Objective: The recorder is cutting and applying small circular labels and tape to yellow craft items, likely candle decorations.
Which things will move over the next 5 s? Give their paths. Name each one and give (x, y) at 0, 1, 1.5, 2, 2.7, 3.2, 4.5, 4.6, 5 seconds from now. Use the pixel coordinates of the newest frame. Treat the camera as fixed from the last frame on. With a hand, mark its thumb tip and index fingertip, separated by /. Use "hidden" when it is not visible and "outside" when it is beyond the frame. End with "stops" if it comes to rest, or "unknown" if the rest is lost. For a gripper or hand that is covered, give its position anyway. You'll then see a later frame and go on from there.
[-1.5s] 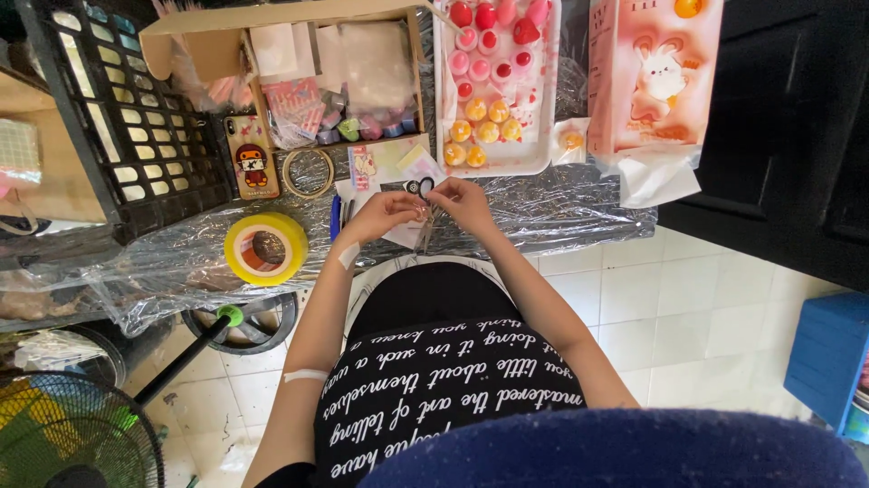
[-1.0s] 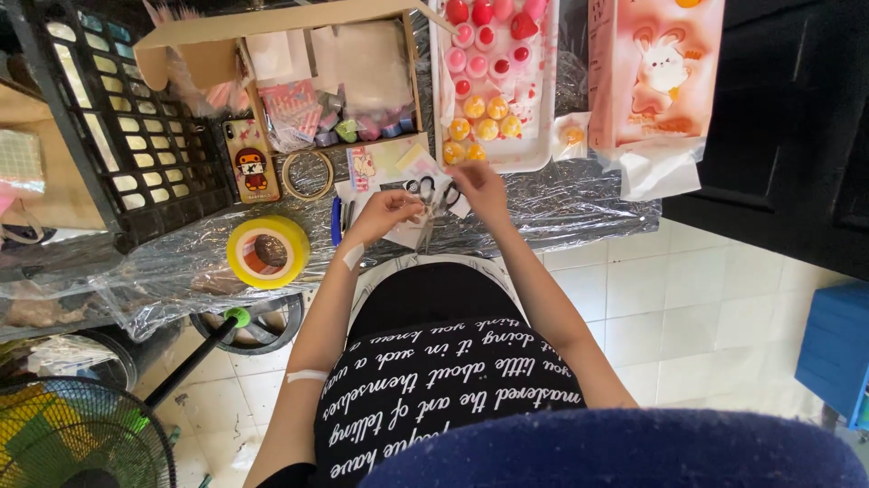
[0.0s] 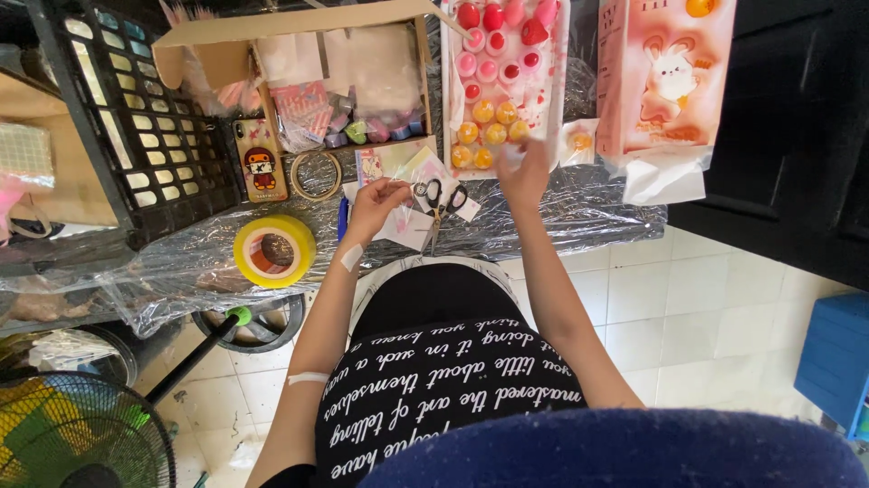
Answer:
small yellow candle: (482, 159) (461, 172) (446, 177) (422, 190) (422, 178) (435, 180) (450, 161) (471, 154) (512, 147)
white tissue sheet: (664, 179) (664, 179) (664, 179) (664, 179) (664, 179) (664, 179) (664, 179) (664, 179) (588, 134)
small clear plastic bag: (411, 184) (417, 198) (391, 198) (343, 153) (360, 70) hidden hidden hidden hidden
left hand: (405, 192)/(407, 188) (419, 203)/(423, 195) (398, 201)/(397, 183) (351, 165)/(344, 152) (386, 94)/(367, 65) (382, 156)/(371, 130) (435, 150)/(451, 156) (458, 143)/(471, 151) (497, 140)/(512, 147)
right hand: (506, 149)/(524, 137) (462, 185)/(467, 158) (449, 190)/(448, 165) (423, 201)/(428, 178) (420, 192)/(427, 169) (432, 191)/(444, 170) (560, 152)/(573, 144) (605, 153)/(626, 152) (600, 142)/(598, 146)

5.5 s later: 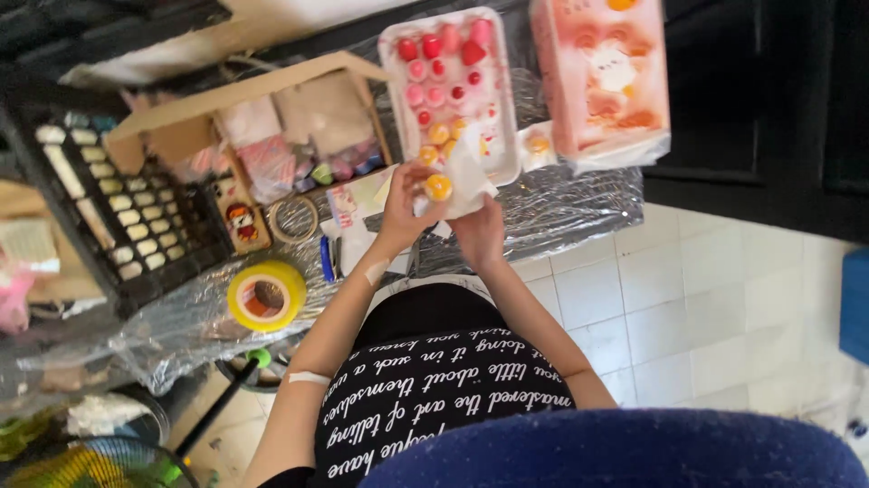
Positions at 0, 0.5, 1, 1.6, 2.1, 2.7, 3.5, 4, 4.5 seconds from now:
small yellow candle: (437, 187) (431, 198) (430, 209) (426, 211) (410, 212) (417, 209) (417, 162) (415, 157) (416, 152)
white tissue sheet: (466, 176) (423, 194) (422, 194) (419, 199) (402, 196) (399, 228) (464, 30) (465, 52) (462, 65)
left hand: (444, 204)/(424, 165) (435, 214)/(422, 185) (435, 224)/(429, 196) (432, 225)/(423, 198) (418, 224)/(406, 199) (419, 231)/(419, 195) (428, 179)/(413, 148) (427, 173)/(409, 143) (428, 169)/(413, 138)
right hand: (486, 194)/(465, 176) (449, 192)/(428, 185) (445, 189)/(425, 184) (441, 193)/(423, 193) (427, 189)/(408, 190) (434, 191)/(415, 193) (463, 44)/(468, 25) (469, 56)/(467, 30) (465, 50)/(460, 53)

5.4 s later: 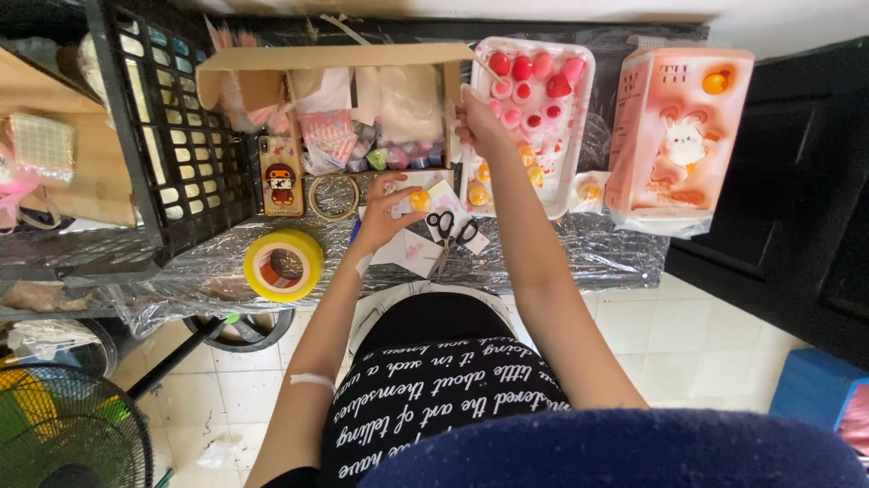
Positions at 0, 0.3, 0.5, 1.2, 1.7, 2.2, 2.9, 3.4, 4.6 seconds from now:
small yellow candle: (418, 198) (412, 205) (398, 206) (340, 228) (378, 222) (382, 227) (395, 229) (398, 240) (410, 250)
white tissue sheet: (466, 119) (456, 137) (462, 135) (452, 148) stops
small white sticker label: hidden hidden hidden hidden (416, 247) (420, 218) (419, 231) (418, 235) (426, 249)
left hand: (423, 218)/(420, 191) (417, 223)/(414, 196) (405, 222)/(399, 196) (352, 238)/(335, 218) (389, 235)/(375, 210) (387, 240)/(385, 210) (413, 244)/(385, 214) (417, 246)/(393, 227) (427, 261)/(415, 233)
right hand: (464, 87)/(451, 107) (452, 97)/(447, 107) (451, 112)/(449, 119) (431, 269)/(433, 259) (421, 257)/(423, 251) (434, 227)/(429, 213) (430, 240)/(429, 230) (420, 244)/(427, 232) (429, 249)/(428, 239)

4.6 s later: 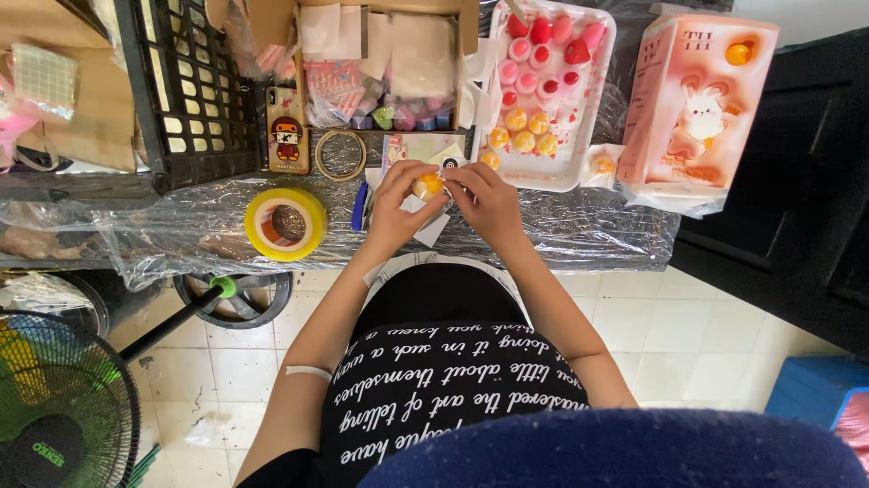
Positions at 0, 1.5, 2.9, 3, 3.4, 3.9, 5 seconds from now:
right hand: (446, 187)/(447, 174) (452, 186)/(448, 178) (444, 189)/(449, 183) (446, 187)/(450, 184) (452, 190)/(455, 186) (451, 193)/(451, 192) (451, 185)/(448, 170)

